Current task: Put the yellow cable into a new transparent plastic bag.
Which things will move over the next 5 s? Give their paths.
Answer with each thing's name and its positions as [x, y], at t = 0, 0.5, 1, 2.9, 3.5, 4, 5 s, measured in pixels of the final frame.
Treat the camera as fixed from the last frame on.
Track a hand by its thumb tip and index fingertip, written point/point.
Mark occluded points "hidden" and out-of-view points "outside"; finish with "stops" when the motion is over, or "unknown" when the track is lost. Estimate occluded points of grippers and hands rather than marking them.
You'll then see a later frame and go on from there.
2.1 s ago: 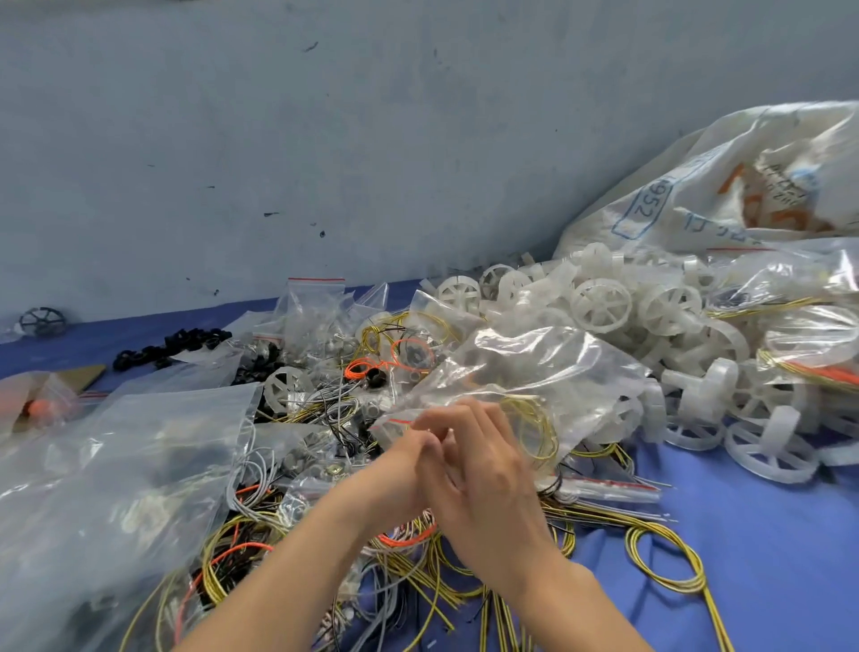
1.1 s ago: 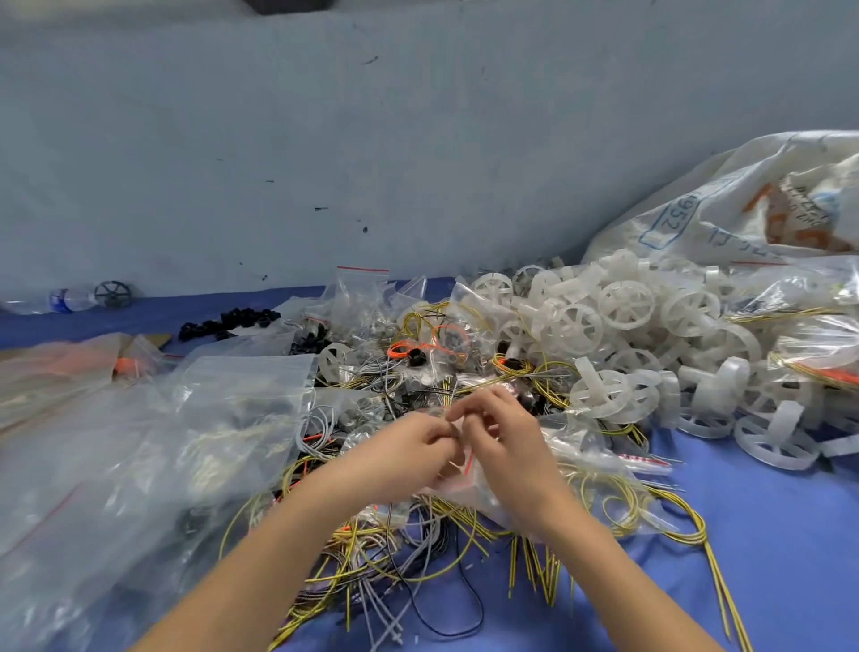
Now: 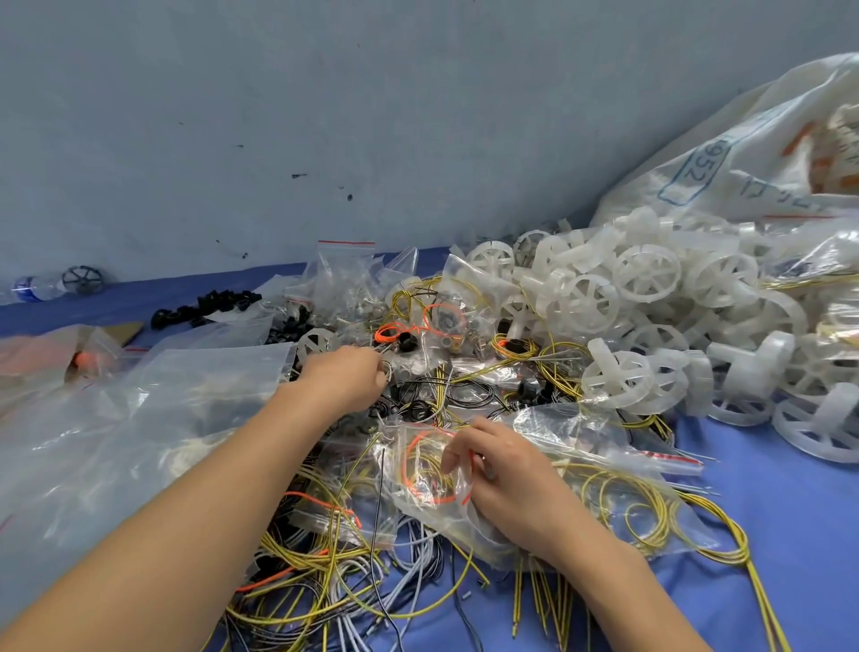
transparent zip bag with red seal: [577, 495] [576, 497] [577, 496] [570, 468] [566, 483] stops
coiled white cable: hidden hidden [409, 389] [612, 487] [595, 481] stops
left hand: [376, 369]/[368, 381] [379, 356]/[370, 358] [396, 380]/[400, 399] [431, 421]/[451, 417] [276, 481]/[298, 487] [242, 486]/[252, 499] [312, 480]/[280, 510]
right hand: [471, 464]/[444, 471] [477, 461]/[448, 468] [477, 440]/[454, 444] [478, 433]/[466, 435] [457, 463]/[442, 476] [463, 464]/[446, 479] [465, 463]/[448, 479]

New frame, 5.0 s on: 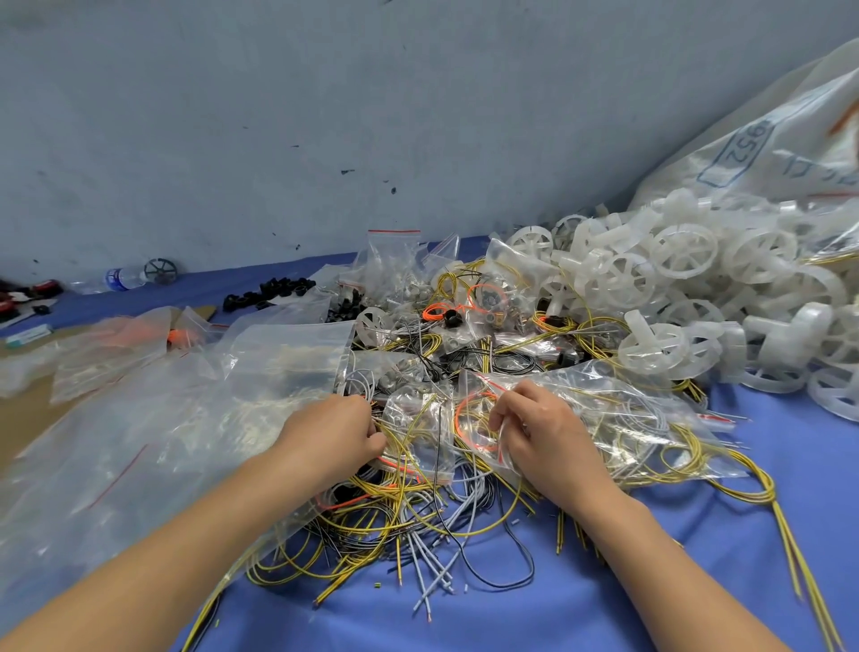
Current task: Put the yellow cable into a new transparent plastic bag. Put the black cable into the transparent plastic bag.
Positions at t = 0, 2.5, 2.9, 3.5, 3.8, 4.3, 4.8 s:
transparent zip bag with red seal: [604, 430] [602, 422] [601, 424] [602, 422] [611, 416] stops
coiled white cable: [635, 433] [647, 446] [639, 439] [634, 435] [638, 432] stops
thin black cable: [360, 464] hidden [636, 416] [624, 411] [642, 422] stops
right hand: [512, 419]/[497, 430] [511, 398]/[500, 403] [517, 402]/[506, 399] [538, 381]/[523, 382] [556, 376]/[555, 370] [561, 374]/[560, 368] [568, 365]/[560, 368]

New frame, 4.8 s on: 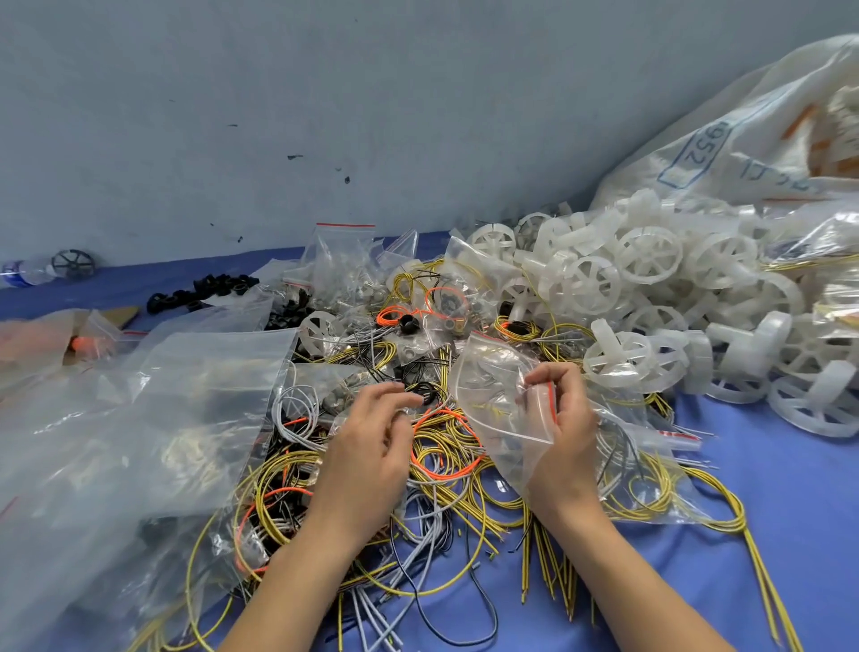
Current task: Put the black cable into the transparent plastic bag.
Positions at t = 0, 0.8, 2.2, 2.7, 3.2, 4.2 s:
transparent zip bag with red seal: [584, 437] [576, 441] [581, 440] [572, 454] [574, 445] [612, 443]
coiled yellow cable: [640, 487] [640, 485] [655, 478] [638, 479] [643, 478] [667, 476]
thin black cable: [617, 444] [611, 442] [637, 435] [623, 446] [616, 438] hidden
white plastic wheel: [619, 356] [619, 356] [619, 356] [619, 356] [619, 356] [627, 331]
left hand: [405, 412]/[426, 403] [413, 383]/[421, 373] unknown
right hand: [534, 382]/[526, 386] [515, 392]/[504, 395] [474, 422]/[464, 414] [466, 429]/[456, 424] [470, 414]/[464, 414] [517, 399]/[520, 421]

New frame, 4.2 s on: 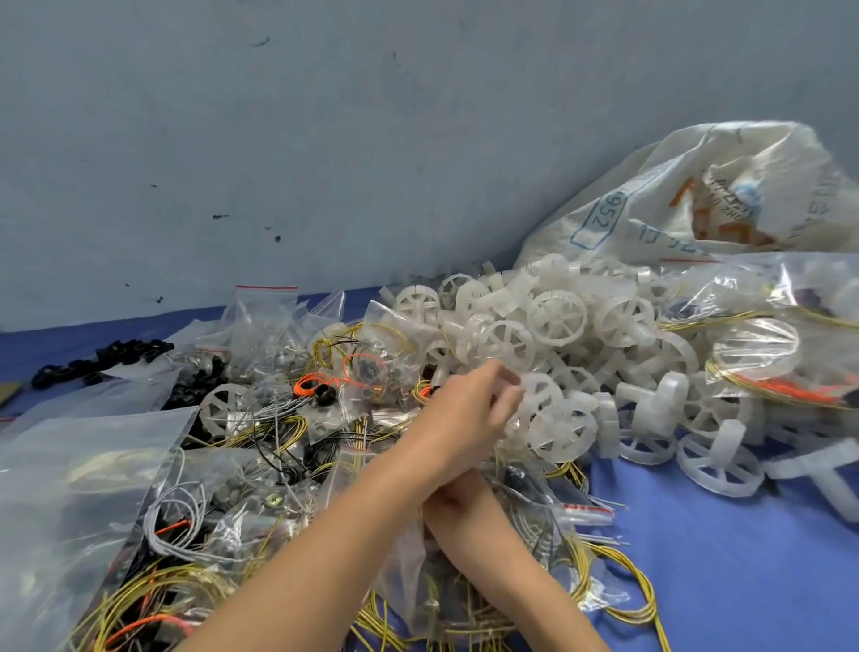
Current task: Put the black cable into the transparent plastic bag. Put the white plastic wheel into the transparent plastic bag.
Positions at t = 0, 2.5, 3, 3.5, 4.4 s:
transparent zip bag with red seal: [517, 531] [429, 565] [438, 568] [427, 566] [414, 576]
white plastic wheel: [533, 401] hidden [485, 514] [482, 514] hidden
white plastic wheel: [562, 432] [562, 432] [557, 434] [530, 397] [259, 462]
right hand: [418, 486]/[423, 510] [428, 458]/[405, 449] [572, 429]/[581, 415] [526, 418]/[526, 391] [314, 440]/[313, 405]

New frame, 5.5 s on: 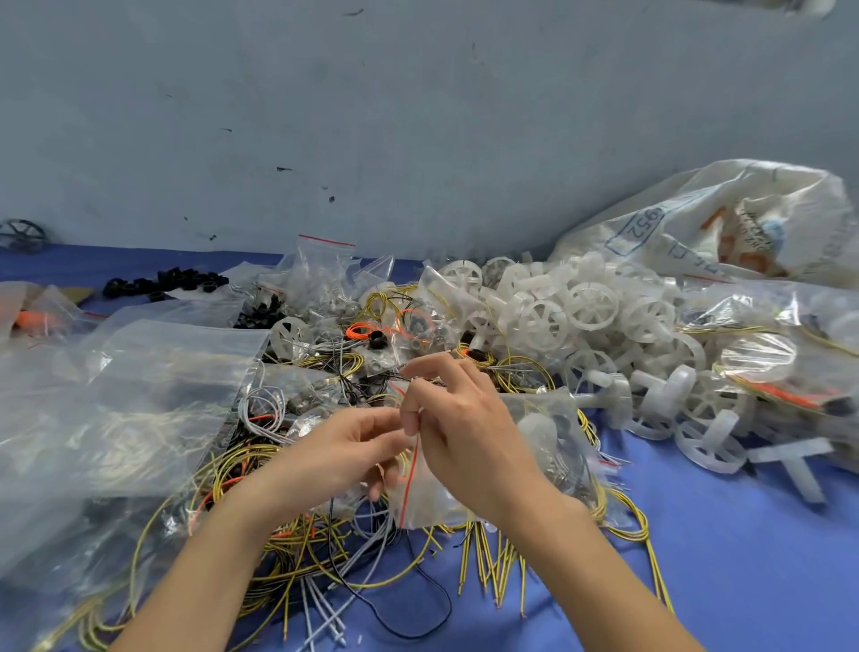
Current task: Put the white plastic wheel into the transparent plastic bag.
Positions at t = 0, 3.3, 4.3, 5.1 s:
transparent zip bag with red seal: [510, 457] [531, 453] [546, 445] [546, 448]
white plastic wheel: [540, 441] [561, 461] [566, 451] [566, 452]
left hand: [415, 435]/[427, 446] [402, 405]/[432, 415] [349, 337]/[371, 321] [349, 347]/[368, 335]
right hand: [428, 413]/[413, 423] [459, 421]/[453, 436] stops

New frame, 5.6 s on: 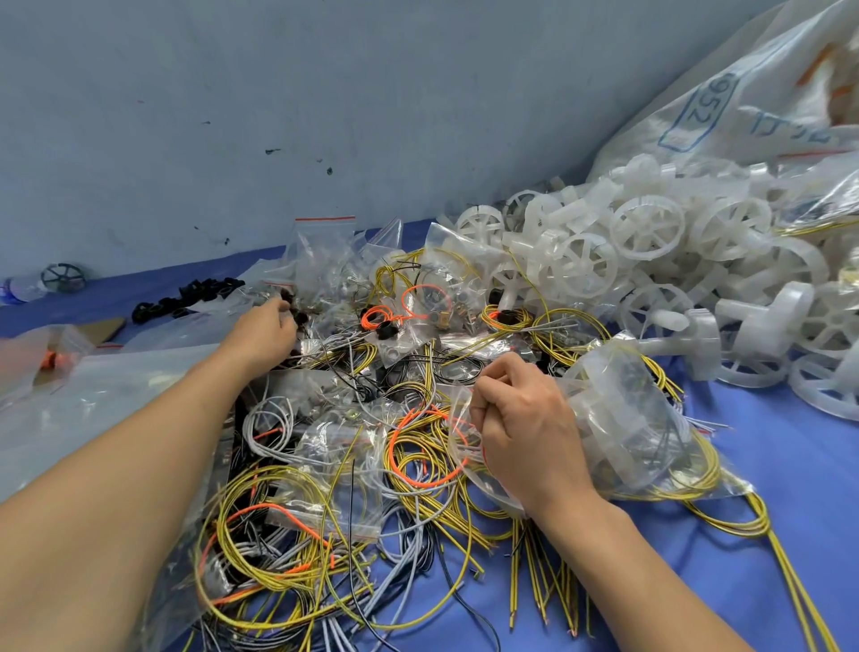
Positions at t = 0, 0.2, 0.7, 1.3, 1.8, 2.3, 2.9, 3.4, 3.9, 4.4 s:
transparent zip bag with red seal: [597, 430] [594, 429] [607, 422] [590, 429] [601, 463] [589, 502] stops
coiled yellow cable: [691, 468] [691, 466] [692, 462] [691, 466] [709, 481] [705, 502] stops
white plastic wheel: [624, 437] [625, 435] [631, 426] [627, 438] [641, 448] [629, 462] stops
white plastic wheel: [604, 399] [606, 400] [610, 391] [605, 398] [596, 443] [580, 470] stops
small zip bag of metal parts: hidden hidden [316, 300] [302, 288] [296, 313] [367, 442] [272, 410] [336, 373] [382, 350] [349, 381]
left hand: [286, 315]/[286, 306] [301, 313]/[300, 305] [332, 318]/[333, 313] [266, 251]/[273, 253] [281, 231]/[284, 245] [343, 447]/[348, 445] [252, 327]/[264, 344] [117, 257]/[162, 257] [303, 330]/[350, 371] [334, 396]/[360, 398]
right hand: [490, 404]/[479, 424] [492, 401]/[479, 421] [493, 399]/[479, 420] [486, 400]/[475, 424] [454, 414]/[423, 414] [368, 400]/[349, 413] [301, 385]/[283, 370] [368, 407]/[372, 390] [390, 405]/[389, 381] [366, 406]/[346, 395]

